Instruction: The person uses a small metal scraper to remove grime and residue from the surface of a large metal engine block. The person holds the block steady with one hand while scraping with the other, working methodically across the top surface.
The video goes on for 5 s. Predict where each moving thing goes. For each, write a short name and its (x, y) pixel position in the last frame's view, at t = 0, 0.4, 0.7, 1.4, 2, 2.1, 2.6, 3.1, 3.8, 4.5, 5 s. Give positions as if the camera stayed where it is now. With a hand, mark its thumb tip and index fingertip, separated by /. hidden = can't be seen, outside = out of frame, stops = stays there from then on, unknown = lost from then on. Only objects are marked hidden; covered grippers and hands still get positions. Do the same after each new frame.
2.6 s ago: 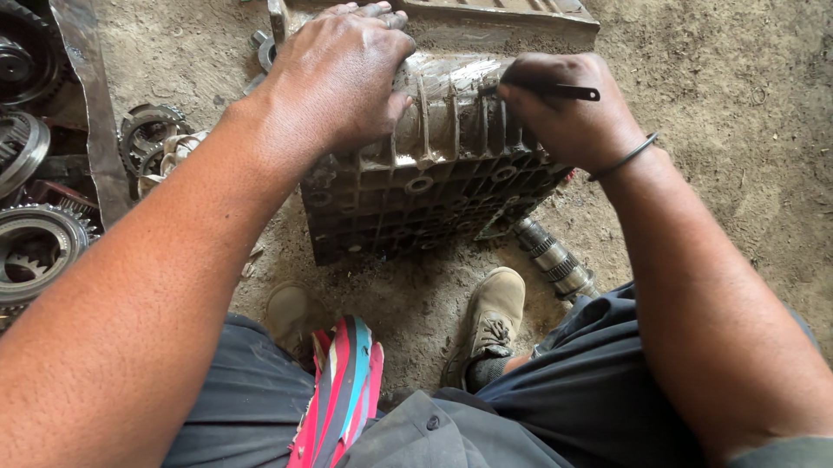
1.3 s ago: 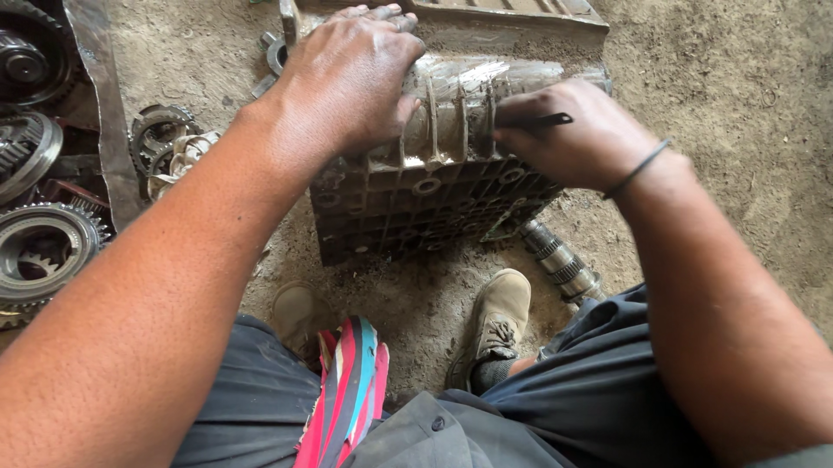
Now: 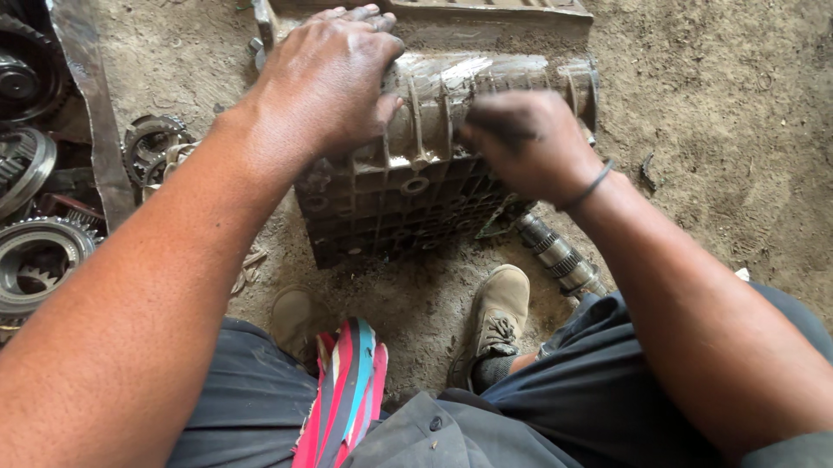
flat black metal scraper blade: (495, 122) (511, 111) (508, 112) (523, 90) (508, 84) (514, 85) (500, 105) (518, 68) stops
left hand: (397, 95)/(390, 55) (394, 97)/(382, 62) (387, 102)/(376, 70) (395, 92)/(388, 59) (388, 98)/(378, 61) (394, 95)/(388, 53) (394, 95)/(382, 59) (378, 100)/(362, 74) (391, 93)/(384, 56) (375, 98)/(364, 74) (386, 96)/(371, 70)
right hand: (466, 123)/(486, 138) (468, 109)/(468, 114) (466, 116)/(476, 132) (469, 100)/(469, 123) (474, 79)/(473, 88) (465, 95)/(466, 115) (456, 114)/(461, 123) (477, 85)/(478, 98) (476, 98)/(475, 113) (477, 93)/(476, 104) (469, 97)/(473, 100)

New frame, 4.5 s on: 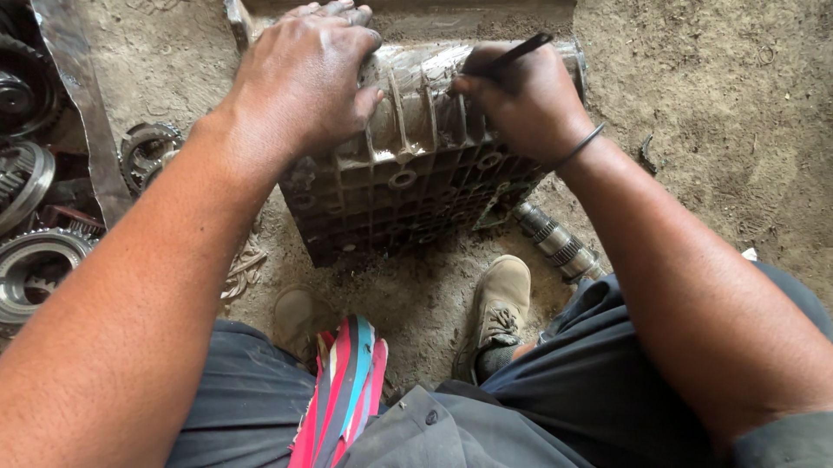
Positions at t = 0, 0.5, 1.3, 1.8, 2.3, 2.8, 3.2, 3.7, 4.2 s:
flat black metal scraper blade: (498, 62) (496, 64) (466, 119) (503, 58) (506, 84) (506, 69) (490, 81) (496, 80) (515, 62)
left hand: (358, 100)/(346, 77) (368, 97)/(351, 72) (368, 95)/(357, 69) (373, 95)/(361, 64) (370, 95)/(360, 65) (367, 91)/(362, 66) (374, 94)/(363, 66) (378, 92)/(367, 63) (366, 95)/(356, 76)
right hand: (458, 88)/(458, 99) (450, 94)/(455, 96) (448, 99)/(453, 122) (443, 82)/(450, 113) (463, 89)/(459, 100) (470, 84)/(470, 111) (455, 91)/(450, 114) (453, 77)/(449, 101) (470, 77)/(467, 102)

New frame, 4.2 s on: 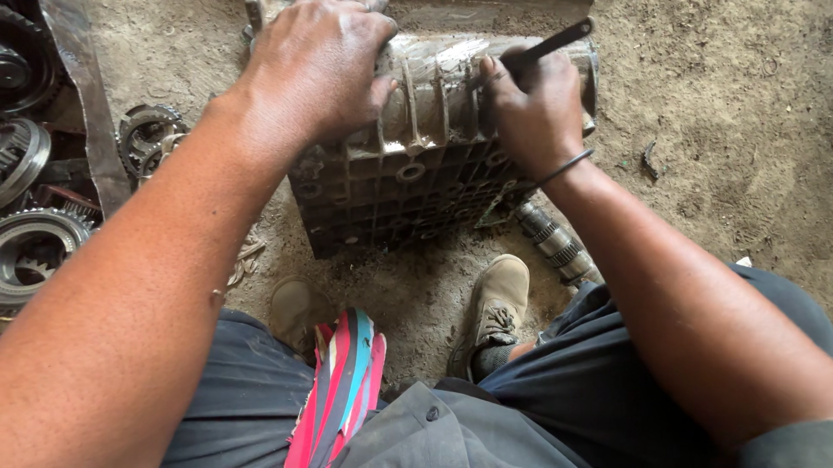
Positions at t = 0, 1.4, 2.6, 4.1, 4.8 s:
flat black metal scraper blade: (531, 55) (512, 63) (505, 57) (481, 65) (516, 31)
left hand: (377, 82)/(367, 62) (384, 84)/(374, 42) (378, 83)/(363, 52) (378, 86)/(364, 53) (379, 83)/(370, 47)
right hand: (484, 68)/(479, 94) (475, 57)/(471, 73) (467, 65)/(460, 82) (457, 68)/(463, 105) (472, 56)/(464, 79)

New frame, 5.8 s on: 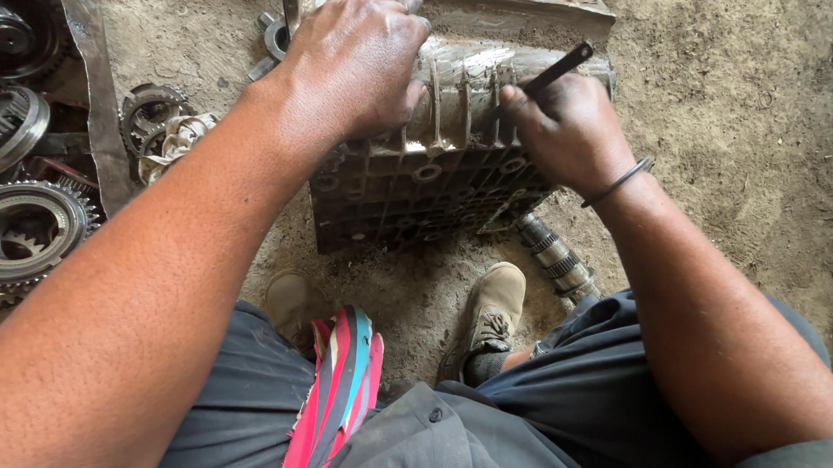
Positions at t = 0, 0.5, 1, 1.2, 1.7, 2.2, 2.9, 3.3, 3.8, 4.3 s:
flat black metal scraper blade: (544, 79) (497, 97) (497, 93) (521, 73) (510, 78) (511, 90) (511, 77) (519, 71) (520, 72) (545, 76)
left hand: (408, 84)/(403, 49) (412, 82)/(406, 44) (413, 83)/(401, 52) (411, 85)/(403, 53) (412, 86)/(402, 51) (408, 84)/(400, 49) (411, 88)/(404, 47) (414, 85)/(403, 49) (412, 88)/(402, 48) (461, 99)/(468, 70)
right hand: (503, 84)/(492, 122) (483, 117)/(494, 142) (485, 113)/(520, 148) (490, 100)/(495, 123) (473, 106)/(477, 119) (481, 117)/(486, 123) (482, 114)/(482, 123) (484, 101)/(484, 127) (483, 103)/(484, 119) (494, 90)/(481, 100)

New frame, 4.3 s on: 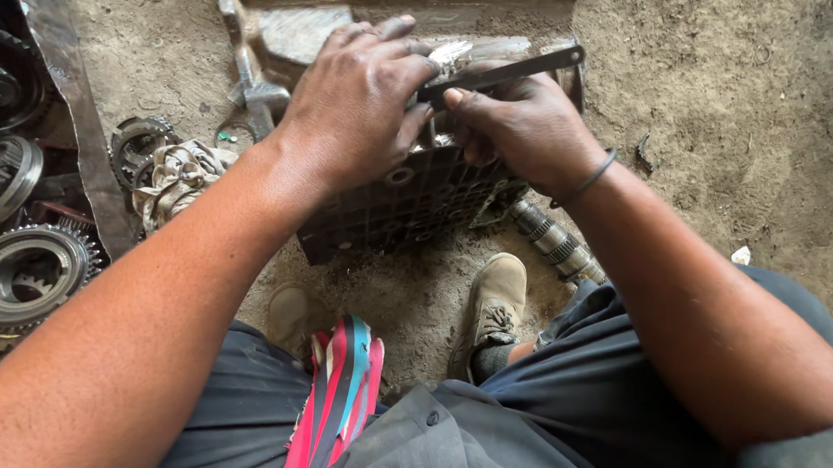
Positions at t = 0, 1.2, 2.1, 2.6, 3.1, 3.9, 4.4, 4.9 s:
flat black metal scraper blade: (500, 74) (513, 58) (499, 48) (492, 60) (537, 11) (502, 77) (522, 54) (524, 50)
left hand: (421, 106)/(424, 77) (367, 46)/(348, 37) (378, 63)/(359, 52) (372, 63)/(363, 46) (357, 64)/(350, 47) (365, 68)/(353, 57) (369, 67)/(357, 54) (371, 69)/(360, 54)
right hand: (451, 94)/(442, 104) (475, 74)/(464, 105) (468, 53)/(464, 85) (463, 53)/(462, 67) (492, 2)/(486, 17) (470, 89)/(465, 81) (477, 66)/(466, 56) (473, 84)/(466, 75)

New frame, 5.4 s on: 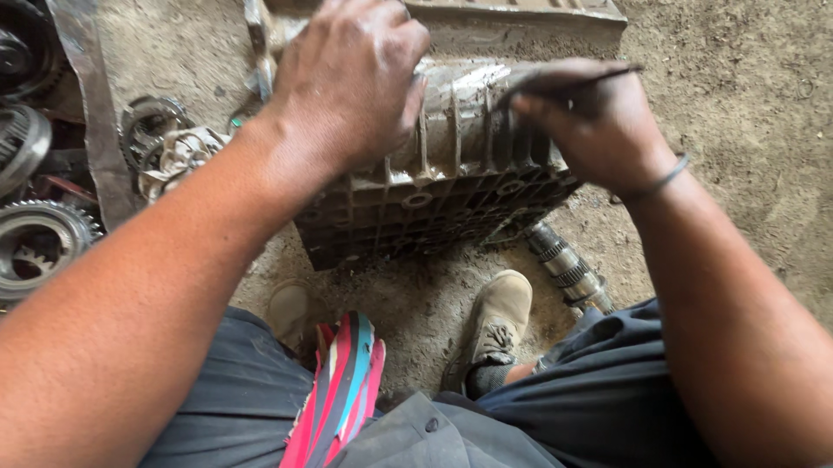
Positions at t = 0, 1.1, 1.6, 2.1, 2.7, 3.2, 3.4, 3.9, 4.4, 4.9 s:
flat black metal scraper blade: (566, 87) (572, 121) (573, 91) (582, 69) (564, 102) (549, 102) (537, 99) (569, 77) (563, 72) (565, 72)
left hand: (413, 69)/(402, 59) (416, 65)/(404, 49) (403, 51)/(400, 55) (399, 51)/(399, 33) (419, 65)/(402, 47) (413, 64)/(403, 51) (413, 57)/(402, 52) (413, 59)/(403, 49) (411, 56)/(403, 47) (407, 53)/(403, 51)
right hand: (521, 103)/(512, 99) (515, 132)/(512, 132) (514, 100)/(520, 126) (531, 76)/(526, 73) (525, 88)/(521, 94) (524, 80)/(522, 98) (523, 78)/(527, 97) (535, 65)/(521, 69) (533, 62)/(520, 69) (526, 63)/(517, 77)

